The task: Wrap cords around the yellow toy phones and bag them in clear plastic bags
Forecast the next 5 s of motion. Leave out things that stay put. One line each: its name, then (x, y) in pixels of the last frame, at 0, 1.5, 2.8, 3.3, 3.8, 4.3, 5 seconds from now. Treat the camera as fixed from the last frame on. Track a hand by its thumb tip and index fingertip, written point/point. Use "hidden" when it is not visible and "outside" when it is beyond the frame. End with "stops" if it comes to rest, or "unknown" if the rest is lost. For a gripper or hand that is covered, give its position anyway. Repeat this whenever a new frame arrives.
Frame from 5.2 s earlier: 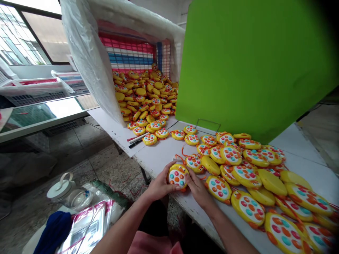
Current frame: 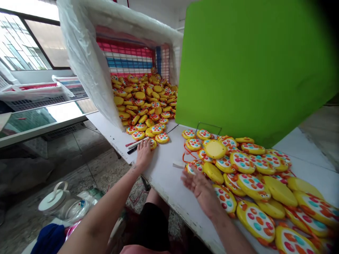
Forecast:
yellow toy phone: (150, 144) (178, 160) (180, 176) (180, 183) (178, 184) (207, 143) (199, 145)
yellow toy phone: (162, 138) (162, 138) (162, 138) (162, 138) (162, 138) (162, 138) (171, 162)
left hand: (153, 149)/(152, 139) (183, 163)/(176, 150) (181, 181)/(173, 164) (187, 196)/(172, 166) (181, 179)/(176, 166) (188, 136)/(187, 128) (174, 170)/(176, 158)
right hand: (198, 172)/(193, 163) (193, 179)/(187, 167) (192, 177)/(186, 169) (188, 184)/(185, 170) (193, 180)/(186, 168) (190, 180)/(182, 169) (192, 180)/(183, 169)

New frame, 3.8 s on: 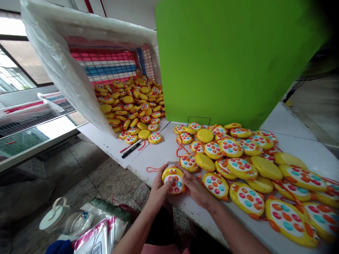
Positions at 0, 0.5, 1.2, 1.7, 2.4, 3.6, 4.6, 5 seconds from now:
yellow toy phone: (174, 180) (198, 136) (177, 144) stops
yellow toy phone: (155, 138) (155, 138) (163, 161) (175, 177) (173, 179) (175, 142) (161, 188) (181, 242)
left hand: (173, 175)/(168, 163) (177, 133)/(175, 125) (167, 168)/(167, 156) (167, 176)/(163, 165) (171, 179)/(166, 166) (189, 144)/(196, 137) (159, 199)/(154, 183) (169, 251)/(171, 233)
right hand: (184, 174)/(178, 164) (181, 174)/(175, 165) (182, 174)/(175, 165) (181, 176)/(176, 166) (177, 184)/(175, 167) (178, 184)/(170, 174) (170, 190)/(168, 169) (192, 243)/(182, 219)

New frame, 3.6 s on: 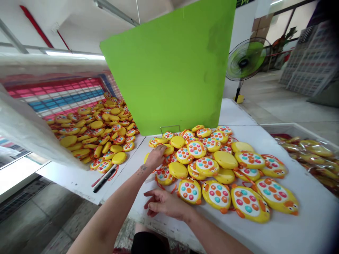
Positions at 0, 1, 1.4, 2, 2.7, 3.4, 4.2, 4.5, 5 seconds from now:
yellow toy phone: (149, 158) (124, 223) outside outside outside outside outside outside outside
small red knife: (99, 181) (99, 181) (99, 181) (99, 181) (99, 181) (125, 189) (181, 206) (235, 230) outside
left hand: (162, 157)/(168, 147) (127, 233)/(124, 215) outside outside outside outside outside outside/(182, 246) outside
right hand: (147, 207)/(143, 197) (137, 218)/(139, 192) outside/(160, 246) outside (110, 201)/(112, 201) (91, 187)/(93, 189) (184, 206)/(188, 199) (247, 242)/(247, 225) outside/(220, 241)

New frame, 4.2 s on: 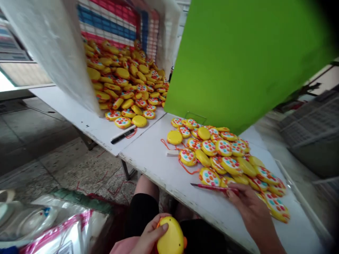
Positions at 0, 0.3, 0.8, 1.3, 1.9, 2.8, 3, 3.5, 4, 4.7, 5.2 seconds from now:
yellow toy phone: (170, 236) (208, 241) outside outside outside outside outside outside outside outside (170, 249)
small red knife: (213, 188) (243, 218) (247, 234) outside outside outside outside outside outside outside (154, 142)
left hand: (168, 222)/(172, 218) (209, 223)/(206, 217) (214, 238)/(213, 243) (206, 243)/(207, 251) (209, 253)/outside outside outside outside (203, 249)/outside (196, 237)/(195, 247) unknown
right hand: (227, 190)/(226, 185) (259, 230)/(256, 219) (252, 241)/(242, 224) outside outside outside outside outside outside outside (145, 149)/(139, 147)

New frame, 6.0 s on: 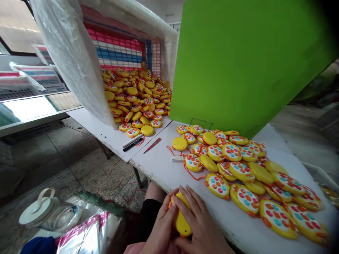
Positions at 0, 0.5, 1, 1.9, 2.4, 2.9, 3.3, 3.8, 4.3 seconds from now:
yellow toy phone: (182, 214) (190, 184) (193, 179) stops
clear plastic bag with pink strip: (79, 238) (79, 238) (79, 238) (79, 238) outside outside outside outside outside
left hand: (175, 201)/(178, 190) (169, 230)/(169, 219) outside outside outside outside outside outside/(92, 246) outside/(94, 241)
right hand: (182, 235)/(174, 200) (188, 197)/(186, 182) (163, 229)/(155, 215) outside outside outside stops

